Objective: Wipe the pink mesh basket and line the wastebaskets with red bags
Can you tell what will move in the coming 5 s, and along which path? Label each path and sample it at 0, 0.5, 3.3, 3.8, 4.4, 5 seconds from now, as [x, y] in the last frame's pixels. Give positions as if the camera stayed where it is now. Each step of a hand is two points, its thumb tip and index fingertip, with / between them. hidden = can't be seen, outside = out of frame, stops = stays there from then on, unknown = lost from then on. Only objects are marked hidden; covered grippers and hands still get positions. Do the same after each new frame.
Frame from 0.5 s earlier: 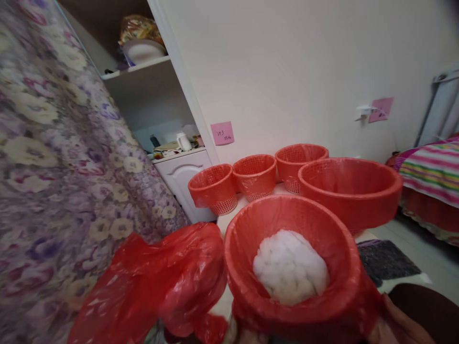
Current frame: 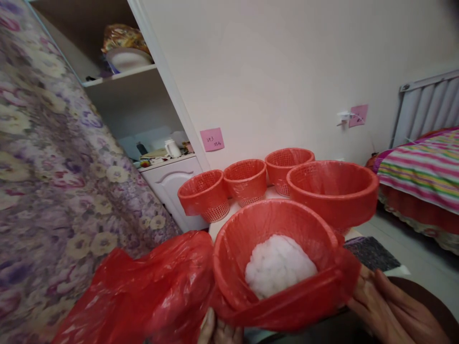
red plastic bag with white stuffing: [283, 269] [279, 269] [262, 250] [261, 242] [265, 232] [263, 225]
right hand: [374, 266]/[353, 262] [337, 229]/[333, 220] [283, 183]/[292, 187] [301, 181]/[300, 176] [302, 181]/[296, 179] [315, 173]/[312, 169]

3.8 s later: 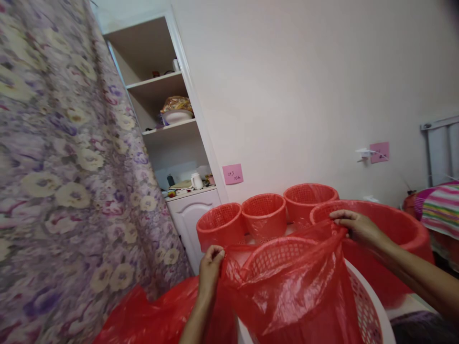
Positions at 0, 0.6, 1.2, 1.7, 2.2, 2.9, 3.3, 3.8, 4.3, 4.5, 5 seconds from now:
red plastic bag with white stuffing: [293, 298] [295, 284] [294, 275] [300, 295] [304, 298] [315, 289] [308, 282] [294, 264] [286, 259] [288, 260] [299, 262]
left hand: [226, 248]/[224, 254] [248, 235]/[246, 238] [233, 221]/[233, 227] [210, 241]/[210, 238] [223, 249]/[218, 237] [262, 273]/[266, 256] [249, 251]/[248, 254] [263, 242]/[269, 222] [254, 209]/[250, 213] [251, 200]/[245, 205] [282, 226]/[288, 226]
right hand: [332, 223]/[331, 218] [334, 224]/[327, 221] [349, 216]/[344, 211] [373, 237]/[362, 227] [350, 256]/[337, 262] [338, 219]/[327, 204] [328, 195]/[326, 202] [344, 222]/[341, 208] [344, 206]/[338, 202] [346, 191]/[342, 191] [361, 248]/[355, 253]

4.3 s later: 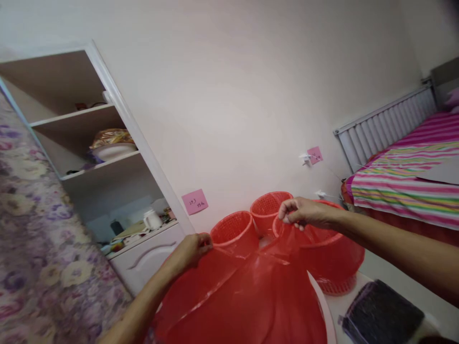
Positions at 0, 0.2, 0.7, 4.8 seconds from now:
red plastic bag with white stuffing: [247, 299] [247, 301] [256, 301] [260, 312]
left hand: [212, 247]/[209, 253] [205, 239]/[201, 246] [241, 259]/[248, 255] [233, 275]/[228, 258]
right hand: [287, 222]/[283, 219] [284, 209]/[282, 208] [297, 268]/[292, 276] unknown

